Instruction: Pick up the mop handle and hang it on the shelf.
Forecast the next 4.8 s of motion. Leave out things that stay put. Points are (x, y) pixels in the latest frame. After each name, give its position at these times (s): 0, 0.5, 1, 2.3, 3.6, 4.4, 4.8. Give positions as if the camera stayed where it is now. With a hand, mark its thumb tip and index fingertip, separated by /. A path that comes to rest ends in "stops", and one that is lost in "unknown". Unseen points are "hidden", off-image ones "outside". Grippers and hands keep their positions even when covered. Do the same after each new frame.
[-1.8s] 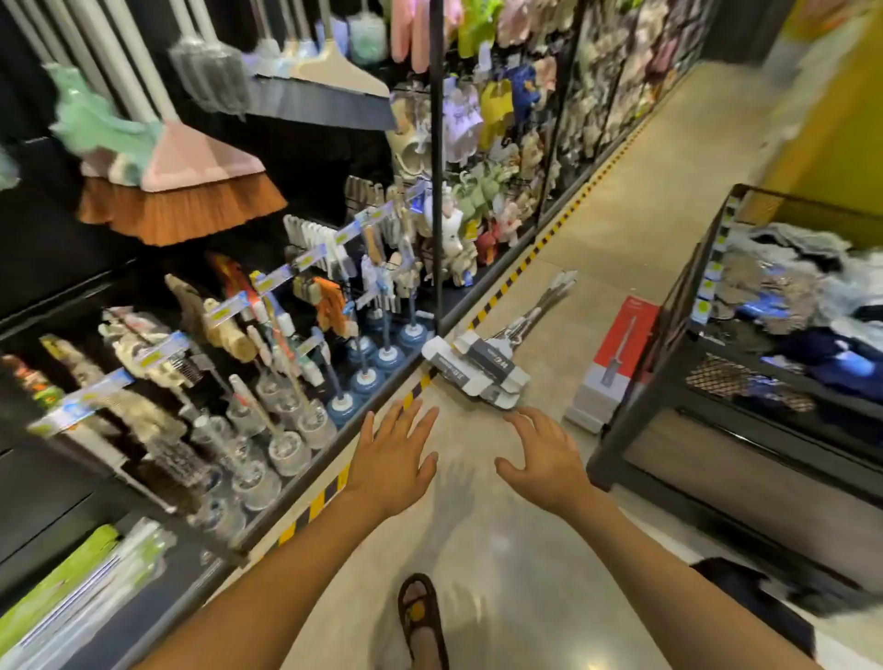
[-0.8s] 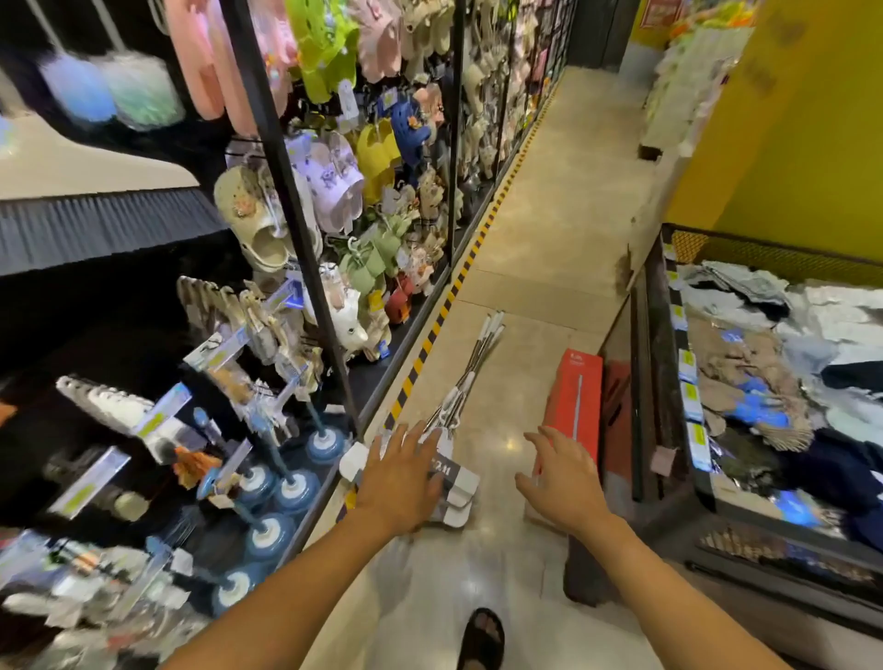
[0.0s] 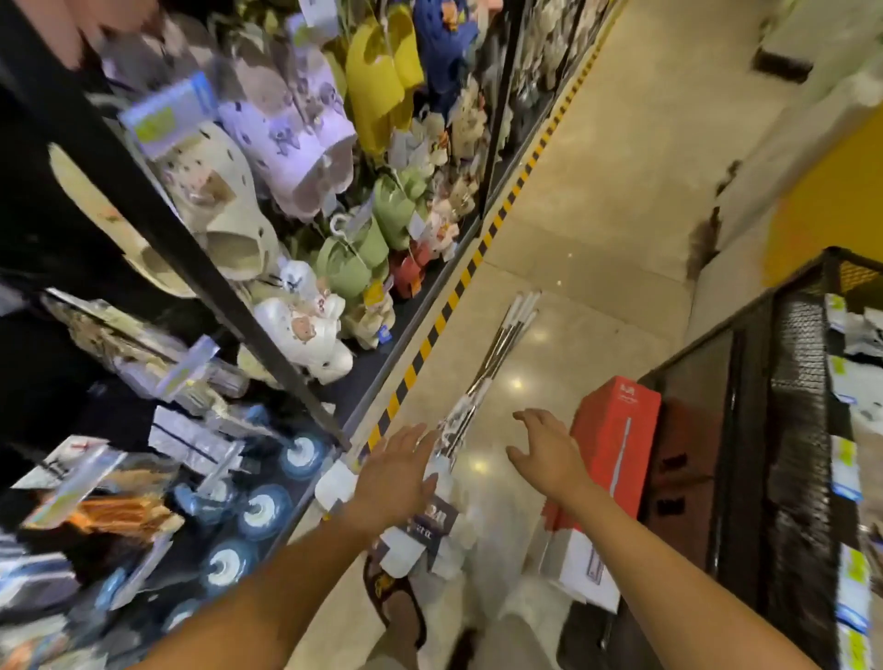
steel-handled mop with white grip and sponge head: (472, 398) (472, 398) (472, 398) (484, 386) (454, 387) (423, 436) (404, 485)
left hand: (436, 472)/(434, 429) (454, 433)/(443, 412) (461, 447)/(449, 428) (450, 393)/(448, 390) (484, 308)/(488, 302) (428, 386)/(429, 381) (406, 465)/(408, 457)
right hand: (510, 449)/(517, 416) (502, 406)/(501, 390) (501, 417)/(500, 405) (480, 367)/(476, 375) (521, 130)/(504, 144) (421, 195)/(409, 225) (320, 288)/(313, 324)

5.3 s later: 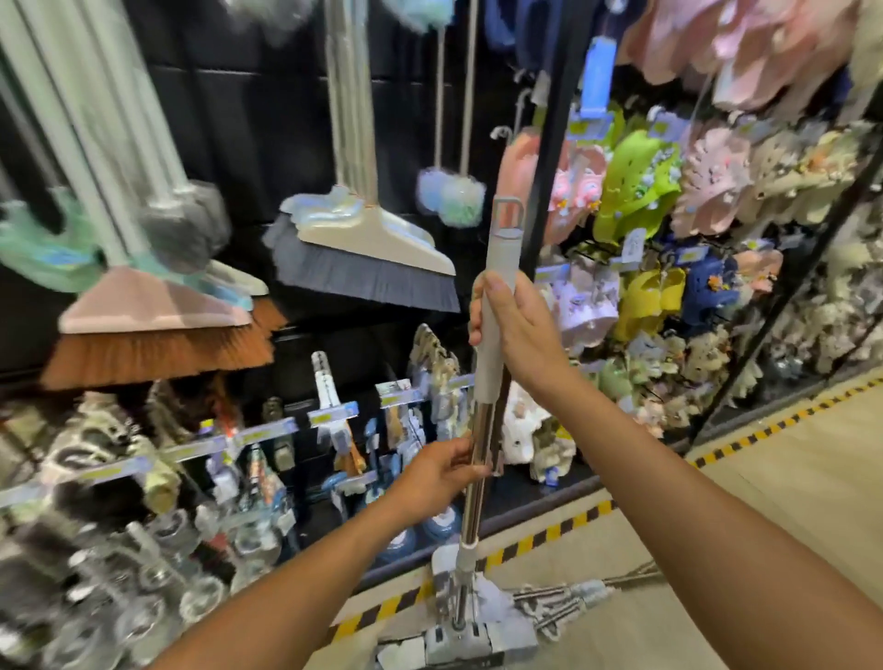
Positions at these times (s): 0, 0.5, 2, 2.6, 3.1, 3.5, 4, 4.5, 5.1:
steel-handled mop with white grip and sponge head: (469, 539) (231, 591) outside outside outside outside outside outside outside
left hand: (476, 471)/(484, 464) (200, 502)/(212, 485) unknown
right hand: (475, 276)/(466, 292) outside unknown

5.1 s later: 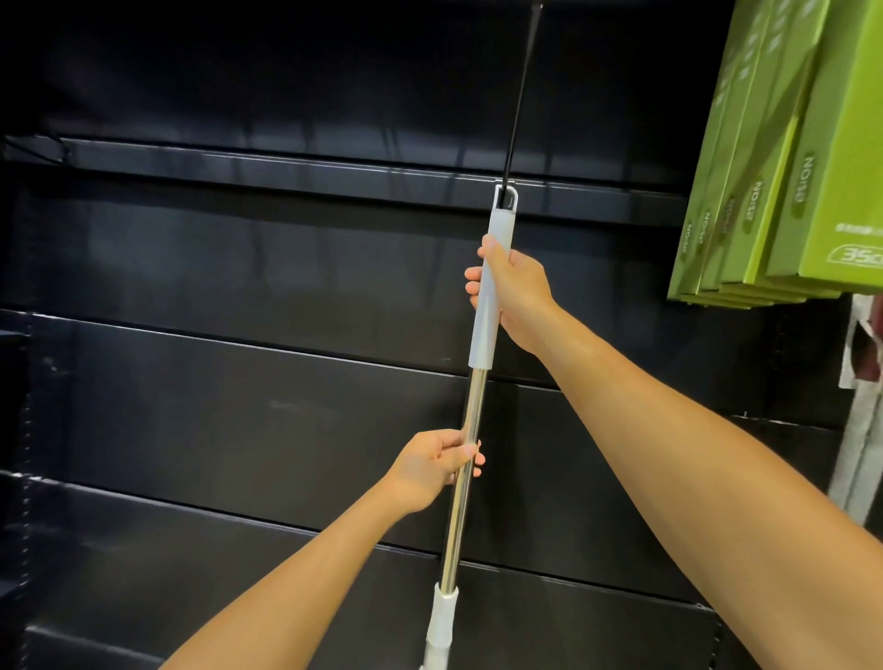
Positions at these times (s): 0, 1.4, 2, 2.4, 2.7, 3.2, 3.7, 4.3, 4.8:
left hand: (470, 444)/(481, 447) outside/(462, 601) unknown
right hand: (487, 241)/(480, 255) (531, 668)/(553, 599) unknown

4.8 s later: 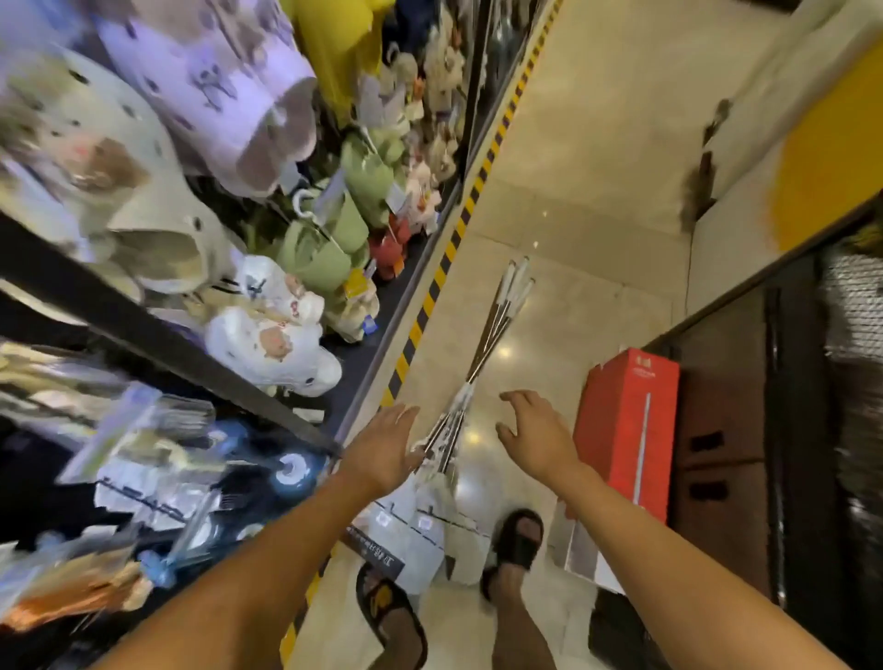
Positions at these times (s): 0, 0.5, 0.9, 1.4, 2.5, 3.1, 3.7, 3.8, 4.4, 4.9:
steel-handled mop with white grip and sponge head: (462, 394) (462, 394) (462, 394) (455, 384) (424, 388) (398, 439) (355, 588) (349, 645) outside hidden
left hand: (423, 447)/(413, 402) (439, 437)/(431, 421) (445, 438)/(434, 419) (437, 442)/(425, 421) (464, 290)/(459, 295) (431, 354)/(433, 353) (397, 486)/(398, 469) (391, 525)/(390, 510) outside unknown
right hand: (500, 425)/(504, 396) (489, 410)/(488, 395) (485, 417)/(482, 405) (473, 339)/(474, 349) (500, 222)/(494, 224) (420, 214)/(428, 239) (347, 366)/(372, 426) (326, 425)/(360, 492) unknown

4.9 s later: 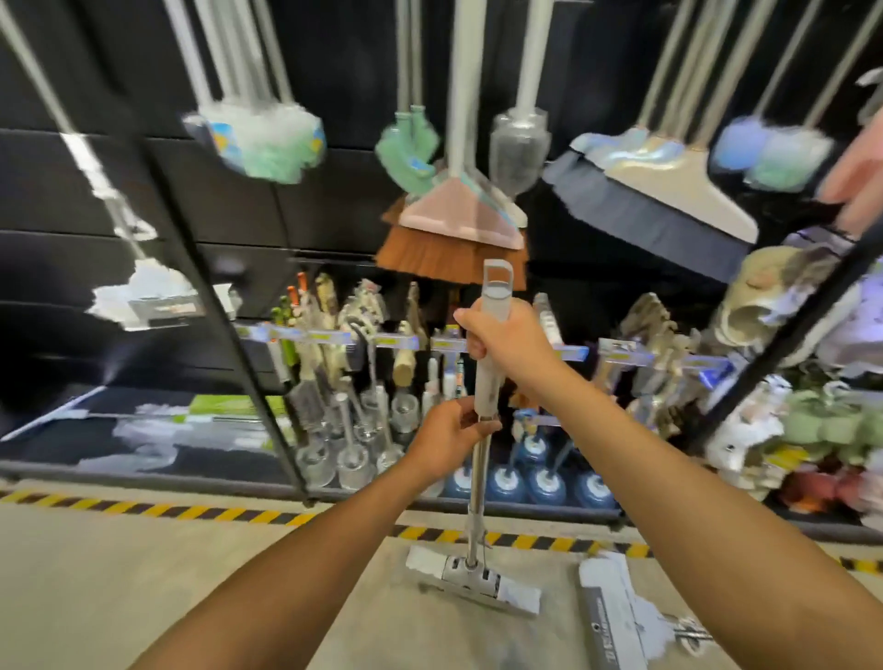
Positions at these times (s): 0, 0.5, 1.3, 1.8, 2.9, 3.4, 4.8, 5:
steel-handled mop with white grip and sponge head: (476, 514) (142, 539) outside outside outside outside outside outside
left hand: (486, 426)/(488, 416) (132, 428)/(137, 424) outside outside outside outside outside outside
right hand: (447, 315)/(464, 341) outside outside outside outside outside outside outside

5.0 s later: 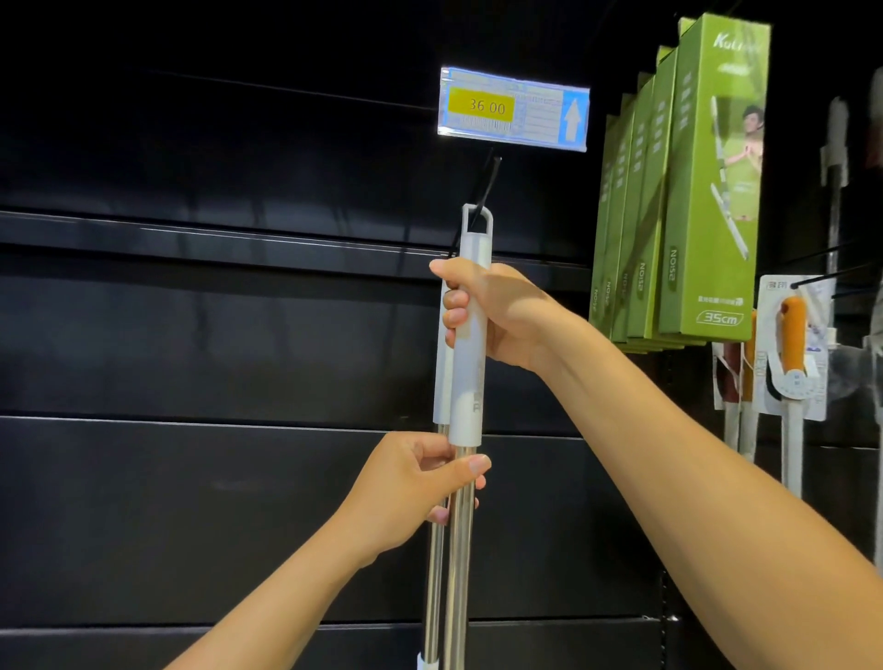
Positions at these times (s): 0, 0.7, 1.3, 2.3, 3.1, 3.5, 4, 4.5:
steel-handled mop with white grip and sponge head: (455, 646) (432, 625) (429, 654) outside outside outside hidden hidden
left hand: (478, 455)/(480, 460) (462, 437)/(454, 450) (458, 433)/(436, 447) (445, 517)/(421, 465) outside unknown
right hand: (429, 270)/(440, 285) (436, 293)/(447, 307) (435, 331)/(457, 328) (469, 468)/(490, 442) outside unknown

